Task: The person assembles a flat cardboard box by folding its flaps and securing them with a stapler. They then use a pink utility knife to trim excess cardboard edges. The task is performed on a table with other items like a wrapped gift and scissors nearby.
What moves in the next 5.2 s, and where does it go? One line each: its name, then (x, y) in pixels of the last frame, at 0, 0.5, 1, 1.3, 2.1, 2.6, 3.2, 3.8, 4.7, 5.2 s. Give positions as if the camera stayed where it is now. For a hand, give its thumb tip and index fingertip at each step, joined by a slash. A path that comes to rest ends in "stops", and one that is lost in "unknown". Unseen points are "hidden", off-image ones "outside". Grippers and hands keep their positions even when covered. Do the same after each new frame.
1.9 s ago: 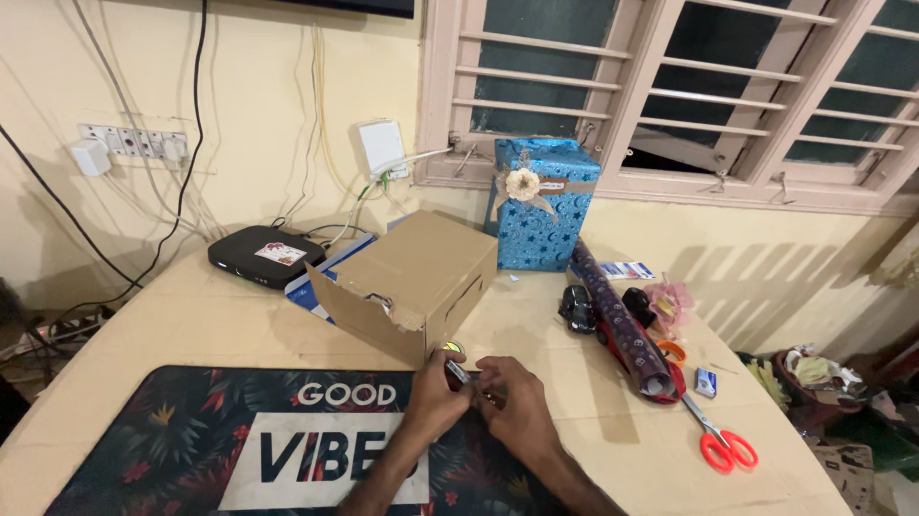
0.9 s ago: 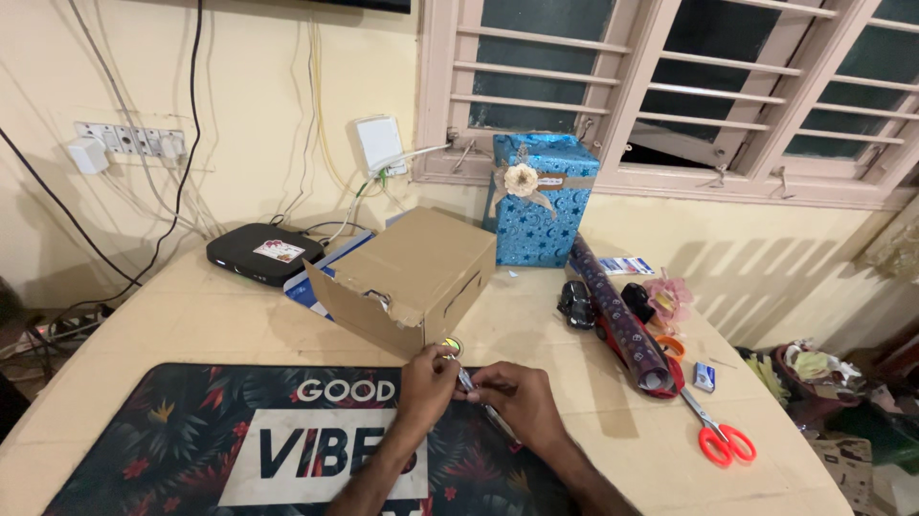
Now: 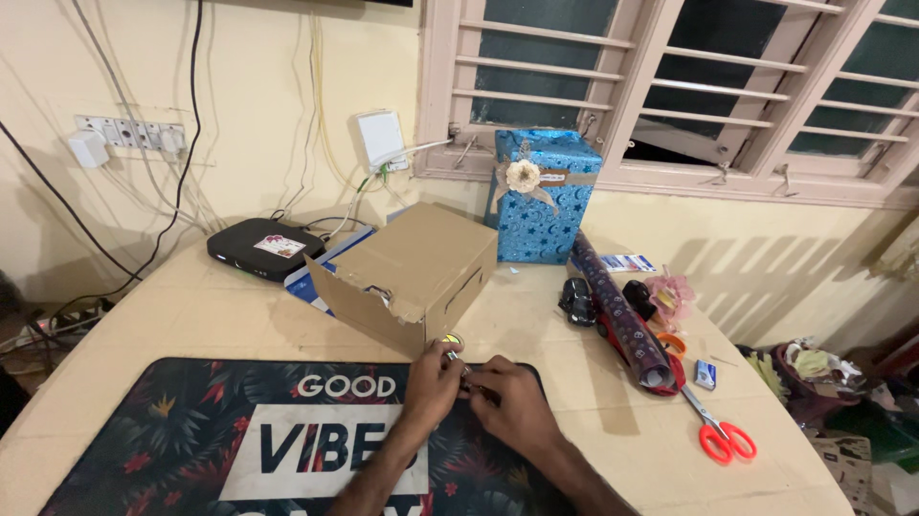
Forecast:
pink and silver stapler: (464, 371) (469, 373) (467, 374) (464, 371) (480, 376) (488, 376) (491, 361) (517, 341) (464, 360) (522, 348)
brown cardboard box: (408, 275) (408, 275) (408, 275) (408, 275) (408, 275) (408, 275) (408, 275) (408, 275) (417, 270) (434, 279)
left hand: (459, 360)/(461, 348) (457, 362)/(466, 352) (454, 358)/(464, 355) (454, 355)/(466, 356) (470, 370)/(474, 354) (480, 372)/(482, 347) (493, 374)/(490, 355) (441, 345)/(427, 343) (422, 327)/(424, 292) (466, 331)/(475, 300)
right hand: (477, 392)/(469, 379) (474, 385)/(468, 366) (473, 384)/(474, 370) (473, 377)/(476, 369) (514, 397)/(509, 356) (494, 393)/(492, 385) (500, 373)/(496, 352) (512, 353)/(508, 338) (471, 369)/(472, 353) (533, 325)/(525, 323)

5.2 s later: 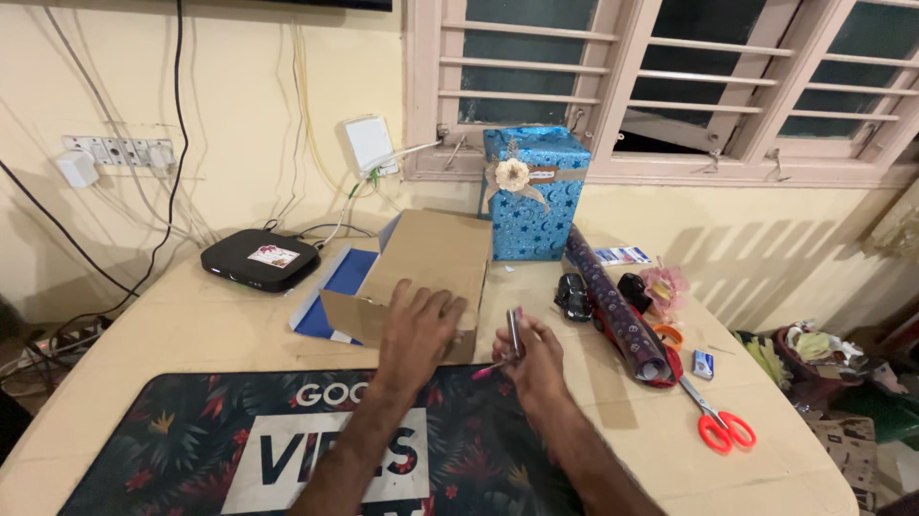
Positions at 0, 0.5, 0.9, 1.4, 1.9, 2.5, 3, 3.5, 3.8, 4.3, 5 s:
pink and silver stapler: (511, 344) (498, 369) (493, 360) (494, 360) (503, 358) (502, 356) (503, 352) (505, 345) (491, 351) (490, 347) (492, 339)
left hand: (453, 330)/(460, 299) (475, 331)/(477, 279) (472, 336)/(480, 284) (469, 335)/(482, 288) (467, 337)/(478, 290) (465, 332)/(434, 291) (460, 332)/(435, 295) (464, 329)/(471, 284) (466, 328)/(483, 292) stops
right hand: (522, 321)/(514, 319) (502, 343)/(498, 341) (484, 358)/(499, 345) (486, 353)/(497, 348) (491, 354)/(511, 336) (487, 358)/(489, 337) (487, 349)/(492, 331) (499, 340)/(504, 313) (486, 339)/(496, 317) (484, 336)/(495, 325) (486, 333)/(491, 324)

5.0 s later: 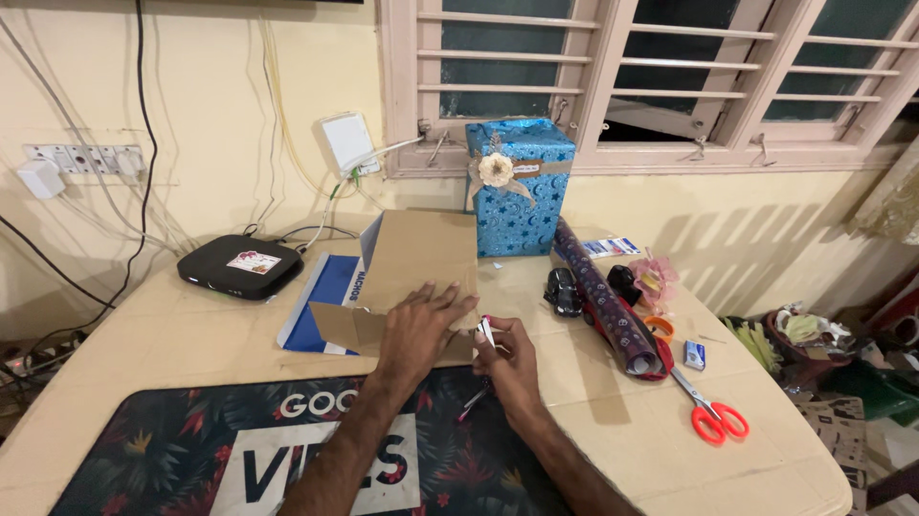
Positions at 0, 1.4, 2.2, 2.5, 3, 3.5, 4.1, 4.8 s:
pink and silver stapler: (485, 341) (484, 335) (478, 344) (484, 350) (509, 345) (501, 345) (521, 334) (528, 332)
left hand: (456, 330)/(474, 295) (448, 325)/(473, 297) (447, 320)/(473, 299) (455, 320)/(473, 300) (438, 325)/(449, 290) (386, 330)/(368, 286) (420, 327)/(376, 279) (467, 322)/(457, 301)
right hand: (479, 335)/(484, 326) (476, 336)/(483, 317) (468, 341)/(470, 323) (475, 346)/(481, 319) (477, 340)/(485, 327) (469, 339)/(473, 327) (490, 325)/(500, 302) (495, 321)/(501, 295)

